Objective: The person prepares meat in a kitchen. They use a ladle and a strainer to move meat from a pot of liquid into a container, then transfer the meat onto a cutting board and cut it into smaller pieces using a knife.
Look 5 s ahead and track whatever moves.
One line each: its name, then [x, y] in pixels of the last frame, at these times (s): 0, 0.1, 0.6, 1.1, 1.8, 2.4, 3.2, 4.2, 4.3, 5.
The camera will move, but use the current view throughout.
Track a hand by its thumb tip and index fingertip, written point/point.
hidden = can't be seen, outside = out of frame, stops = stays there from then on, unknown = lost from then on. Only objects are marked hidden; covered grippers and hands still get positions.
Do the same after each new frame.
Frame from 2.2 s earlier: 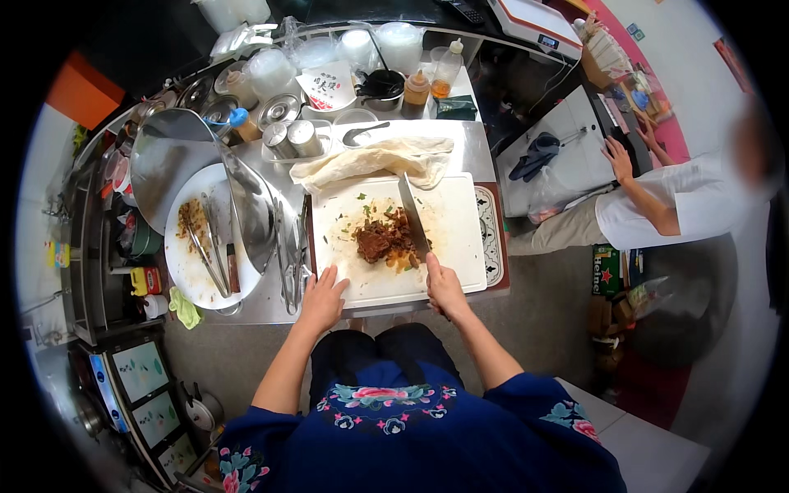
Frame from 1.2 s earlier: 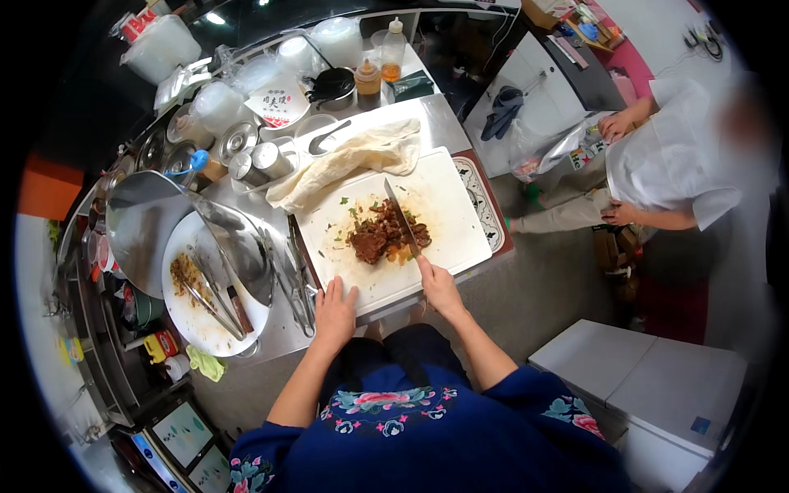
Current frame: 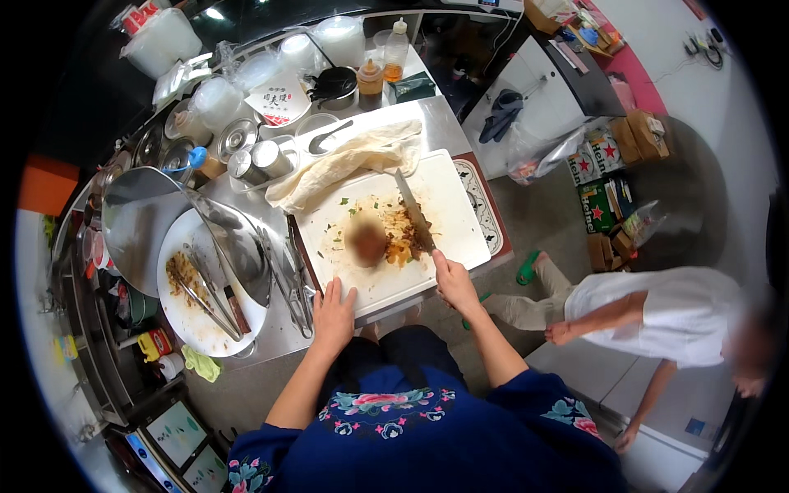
steel kitchen knife: [417, 217] [421, 220] [424, 221] [422, 238] [405, 223] [394, 227] [411, 215] [397, 259] [394, 257] [396, 244]
left hand: [348, 312]/[351, 290] [349, 312]/[353, 290] [349, 315]/[351, 291] [348, 313]/[349, 291] [349, 311]/[349, 291] [349, 312]/[350, 290] [349, 313]/[350, 291] [372, 271]/[366, 258] stops
right hand: [434, 253]/[433, 275] [438, 250]/[438, 271] [447, 250]/[450, 269] [450, 256]/[460, 267] [432, 245]/[442, 263] [425, 251]/[434, 266] [443, 244]/[451, 262] [437, 277]/[449, 289] [435, 275]/[447, 287] [433, 270]/[447, 287]

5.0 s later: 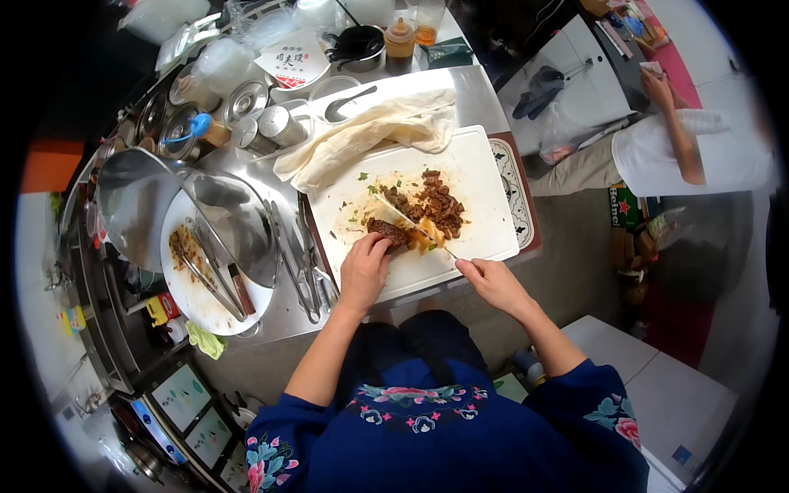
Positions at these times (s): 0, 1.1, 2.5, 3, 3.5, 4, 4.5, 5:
steel kitchen knife: [419, 229] [388, 234] [390, 241] [412, 255] [397, 235] [386, 236] [399, 253] [406, 262]
right hand: [458, 264]/[470, 281] [421, 263]/[441, 276] [425, 274]/[445, 289] [451, 285]/[468, 308] [432, 261]/[446, 284] [418, 263]/[436, 281] [431, 287]/[449, 304] [444, 295]/[461, 317]

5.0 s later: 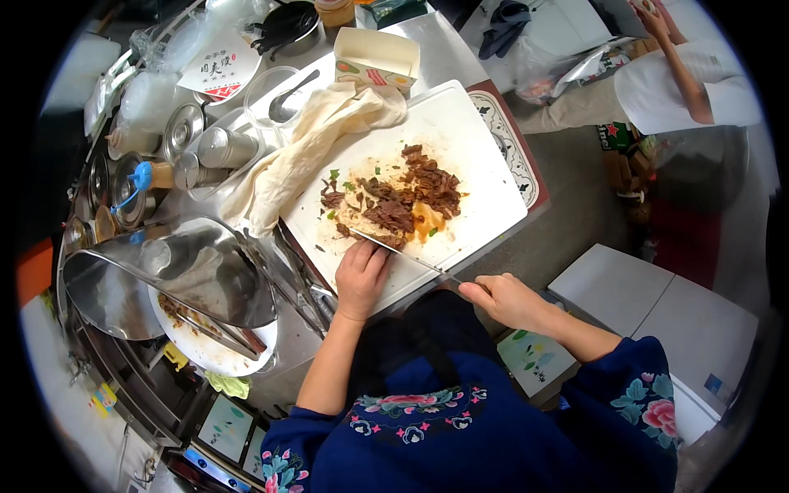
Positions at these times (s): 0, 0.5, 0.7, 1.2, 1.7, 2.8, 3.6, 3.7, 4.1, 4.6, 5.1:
steel kitchen knife: [407, 256] [395, 248] [403, 260] [388, 241] [407, 253] [365, 240] [411, 231] [414, 231] [412, 238] [402, 250] [400, 250]
chunk of braised meat: [380, 235] [374, 237] [376, 240] [375, 240] [374, 239] [367, 251] [376, 258] stops
left hand: [387, 258]/[385, 249] [383, 263]/[383, 252] [383, 265]/[383, 253] [384, 262]/[383, 249] [388, 257]/[387, 245] [378, 269]/[377, 258] [369, 233]/[366, 227] [370, 233]/[366, 227] [354, 237]/[350, 235] [353, 230]/[349, 229] [362, 293]/[354, 286]
right hand: [457, 285]/[480, 300] [451, 278]/[473, 294] [445, 290]/[466, 301] [442, 274]/[465, 292] [454, 284]/[482, 298] [410, 266]/[431, 278] [458, 276]/[473, 296] [458, 277]/[473, 296] [454, 279]/[468, 297] [449, 289]/[462, 305] [447, 285]/[462, 302]

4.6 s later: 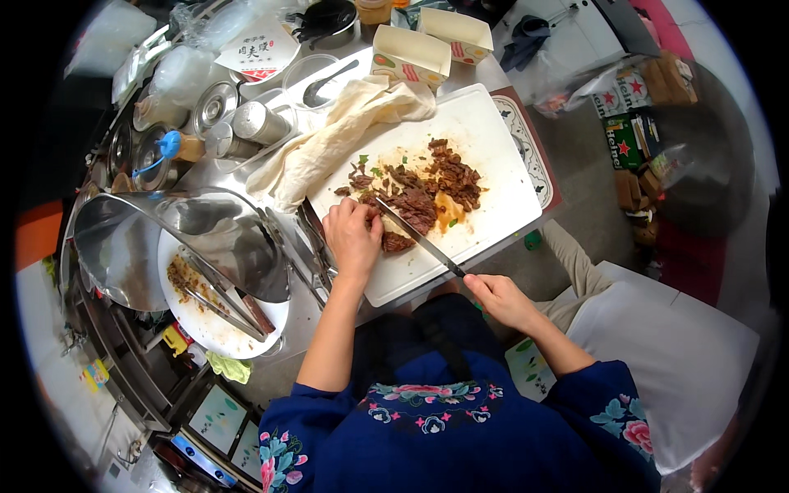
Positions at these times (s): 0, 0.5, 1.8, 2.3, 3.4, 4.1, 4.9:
steel kitchen knife: [422, 239] [419, 240] [421, 260] [411, 255] [412, 259] [412, 264] [412, 269]
chunk of braised meat: [396, 242] [396, 242] [390, 241] [390, 241] [388, 244] [380, 247] [381, 252]
left hand: [375, 217]/[371, 216] [386, 267]/[379, 260] [392, 264]/[394, 253] [394, 264]/[393, 253] [391, 262]/[387, 253] [380, 268]/[384, 257] [379, 270]/[384, 260]
right hand: [466, 278]/[477, 297] [464, 275]/[476, 295] [472, 293]/[501, 307] [459, 284]/[484, 295] [456, 286]/[480, 297] [459, 290]/[484, 301] [461, 294]/[478, 307]

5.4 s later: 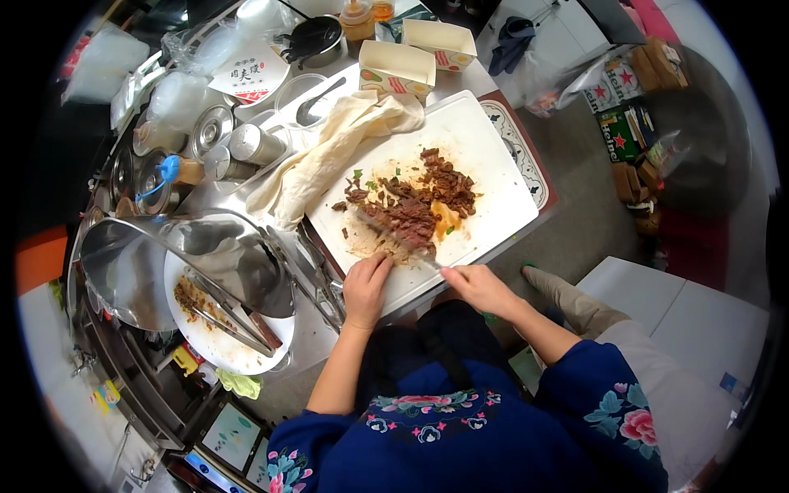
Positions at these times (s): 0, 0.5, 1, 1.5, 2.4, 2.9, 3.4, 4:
steel kitchen knife: [397, 240] [384, 220] [409, 236] [428, 244] [410, 219] [409, 202] [398, 191] [427, 177]
left hand: [387, 271]/[388, 260] [350, 274]/[342, 263] [353, 269]/[341, 255] [404, 241]/[376, 214] [377, 223]/[341, 205] [375, 200]/[340, 179] [370, 181]/[336, 157] [365, 259]/[329, 239]
right hand: [441, 274]/[453, 288] [416, 258]/[423, 293] [448, 271]/[459, 286] [461, 247]/[489, 233] [439, 211]/[467, 197] [435, 194]/[459, 188] [428, 182]/[450, 181] [481, 173]/[502, 171]

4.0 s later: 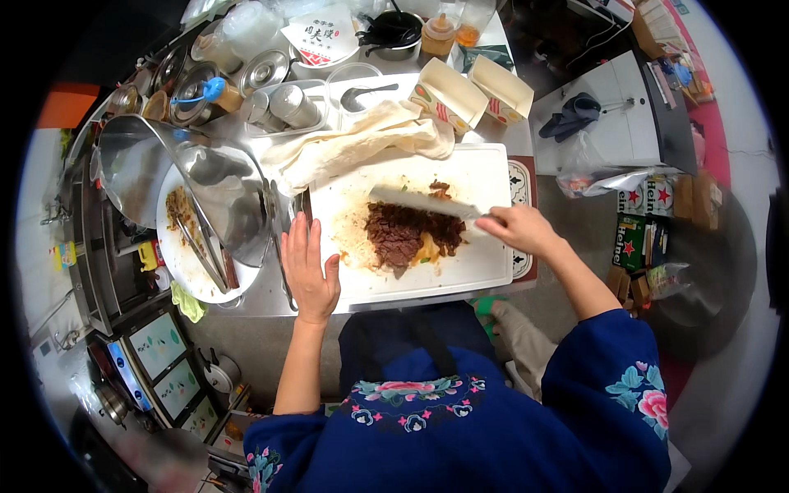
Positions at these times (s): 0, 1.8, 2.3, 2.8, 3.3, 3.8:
steel kitchen knife: [429, 205] [468, 237] [402, 239] [481, 217] [488, 217] [495, 220]
light green rag: [187, 303] [187, 303] [187, 303] [187, 303] [184, 282] [205, 294]
left hand: [340, 251]/[318, 219] [339, 279]/[328, 246] [336, 280]/[322, 249] [279, 294]/[256, 274] [194, 287]/[187, 277] [186, 280]/[184, 279]
right hand: [477, 224]/[499, 230] [474, 282]/[467, 306] [432, 278]/[435, 306] [499, 266]/[496, 294] [509, 267]/[505, 297] [497, 270]/[512, 283]

